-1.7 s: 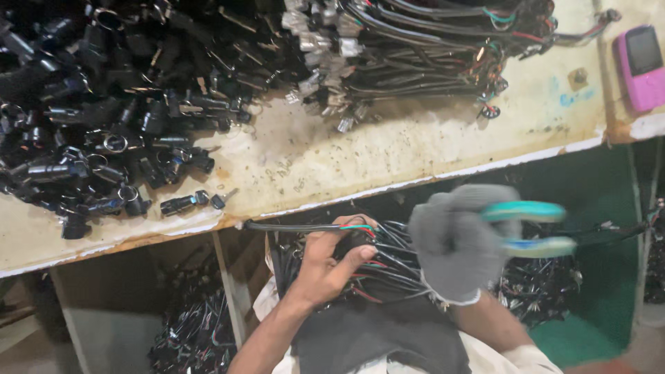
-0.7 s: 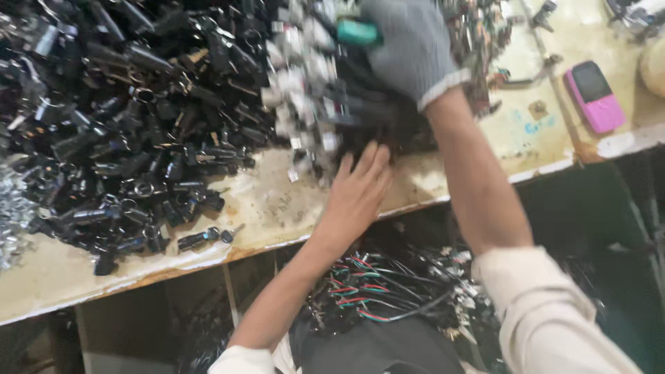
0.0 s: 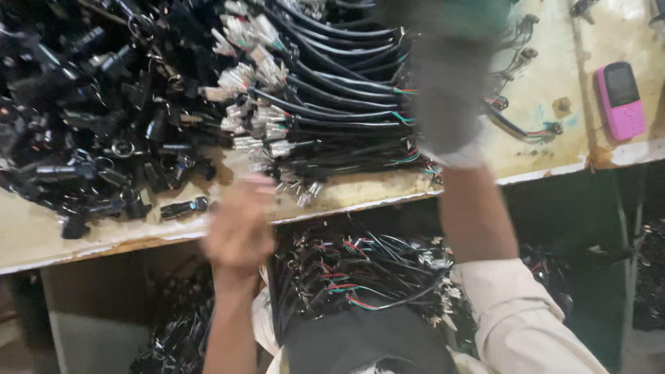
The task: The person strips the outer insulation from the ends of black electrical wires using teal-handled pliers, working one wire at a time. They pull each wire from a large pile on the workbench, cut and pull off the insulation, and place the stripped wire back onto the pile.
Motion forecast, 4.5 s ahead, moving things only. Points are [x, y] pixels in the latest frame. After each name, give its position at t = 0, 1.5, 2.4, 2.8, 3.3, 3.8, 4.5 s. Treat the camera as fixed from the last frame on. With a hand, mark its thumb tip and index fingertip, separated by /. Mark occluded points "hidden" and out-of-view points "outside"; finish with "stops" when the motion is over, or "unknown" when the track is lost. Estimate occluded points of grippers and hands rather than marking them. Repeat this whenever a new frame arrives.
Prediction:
teal-handled pliers: [462, 26] [392, 210] [374, 273] [424, 258] [460, 253] [448, 198] [397, 187]
large bundle of black cables: [348, 88] [342, 117] stops
black cable with connector: hidden [322, 193] [291, 229] [299, 216] [302, 225] [429, 287] hidden
black cable with connector: hidden hidden [364, 133] [364, 133] [364, 133] [364, 133] [348, 150]
black ignition switch: [183, 209] [285, 231] [339, 250] [337, 258] [345, 273] [317, 268] hidden
left hand: [264, 197]/[264, 188] [305, 227]/[306, 224] [356, 251]/[362, 236] [354, 261]/[351, 240] [355, 280]/[353, 255] [332, 284]/[350, 243] [256, 210]/[235, 188]
right hand: [394, 20]/[416, 1] [398, 206]/[392, 186] [372, 250]/[370, 240] [384, 240]/[393, 235] [430, 239]/[423, 255] [435, 187]/[429, 163] [386, 186]/[402, 175]

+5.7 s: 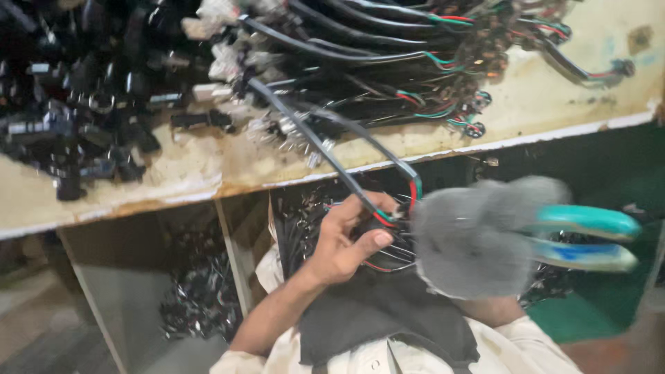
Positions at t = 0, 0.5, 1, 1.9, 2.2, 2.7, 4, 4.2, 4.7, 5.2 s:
teal-handled pliers: [540, 237] [468, 181] [423, 153] [422, 239] [417, 194] [493, 178] [423, 146] [412, 152] [407, 133] [416, 142]
black cable with connector: [322, 151] [333, 127] [417, 251] hidden hidden hidden hidden hidden hidden hidden
black cable with connector: hidden hidden [357, 101] [343, 149] [314, 200] [342, 196] hidden hidden hidden hidden
black ignition switch: [374, 226] [380, 215] [338, 240] hidden hidden hidden hidden hidden hidden hidden
black ignition switch: [194, 121] [194, 121] [194, 121] [346, 225] [359, 222] [371, 243] hidden hidden hidden hidden
black ignition switch: hidden hidden hidden [192, 106] [192, 106] [192, 106] [197, 110] [236, 159] hidden hidden
left hand: [382, 234]/[383, 207] [396, 231]/[392, 208] [346, 252]/[356, 217] [369, 234]/[374, 196] [375, 232]/[369, 205] [389, 257]/[387, 201] [213, 119]/[178, 95] [256, 183]/[240, 147] [428, 189]/[447, 164] [214, 129]/[199, 109]
right hand: [459, 221]/[471, 219] [439, 180]/[437, 186] [421, 146]/[419, 118] [395, 223]/[387, 206] [389, 215]/[378, 198] [455, 192]/[458, 190] [417, 144]/[427, 131] [405, 150]/[422, 134] [403, 148]/[415, 129] [404, 142]/[419, 122]

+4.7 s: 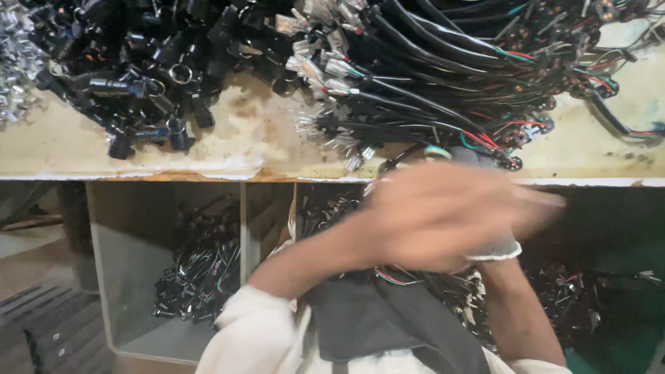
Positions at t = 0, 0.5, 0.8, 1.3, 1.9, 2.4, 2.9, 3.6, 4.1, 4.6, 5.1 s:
teal-handled pliers: [445, 159] [454, 169] [504, 194] [451, 226] [599, 284] [492, 240] [518, 126] [445, 187] [435, 183] [423, 271] [547, 282]
black cable with connector: hidden [389, 127] [419, 137] [339, 193] [355, 203] [346, 267] hidden hidden hidden hidden hidden
black cable with connector: hidden hidden hidden hidden hidden hidden hidden [383, 182] [381, 174] [389, 188] [352, 220]
black ignition switch: hidden [265, 108] [326, 235] [385, 233] [383, 243] [388, 265] hidden hidden hidden hidden hidden
black ignition switch: hidden hidden hidden hidden hidden hidden hidden [298, 180] [364, 186] [393, 233] [385, 251]
left hand: [470, 212]/[495, 191] [267, 122]/[259, 101] [357, 260]/[333, 213] [394, 237]/[396, 215] [386, 252]/[401, 233] [381, 275]/[401, 237] [322, 209]/[328, 192] [331, 177]/[323, 152] [378, 199]/[372, 171] [399, 231]/[412, 217] [400, 256]/[407, 237]
right hand: [438, 173]/[453, 157] [442, 167]/[460, 150] [462, 210]/[457, 205] [416, 233]/[412, 218] [506, 251]/[499, 236] [451, 230]/[452, 205] [479, 139]/[496, 123] [438, 184]/[449, 163] [433, 176]/[445, 157] [427, 237]/[423, 223] [471, 260]/[483, 250]

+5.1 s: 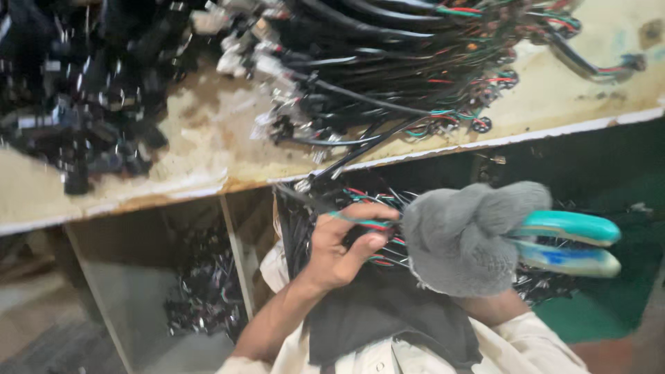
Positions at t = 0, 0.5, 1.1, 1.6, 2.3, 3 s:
teal-handled pliers: [525, 241] [425, 153] [420, 149] [414, 156] [392, 183] [412, 186]
black cable with connector: [327, 210] [451, 261] hidden hidden hidden hidden
black cable with connector: [369, 101] [369, 101] [369, 101] [360, 109] [349, 124] [316, 152]
black ignition switch: [366, 235] [341, 242] hidden hidden hidden hidden
black ignition switch: hidden hidden [256, 88] [213, 145] [273, 186] [355, 207]
left hand: [381, 237]/[386, 217] [353, 258]/[357, 218] [259, 104]/[242, 66] [238, 155]/[235, 134] [288, 198]/[286, 167] [366, 206]/[366, 193]
right hand: [448, 231]/[458, 219] [441, 155]/[420, 133] [437, 146]/[420, 127] [439, 163]/[417, 133] [400, 174]/[396, 161] [376, 212]/[374, 197]

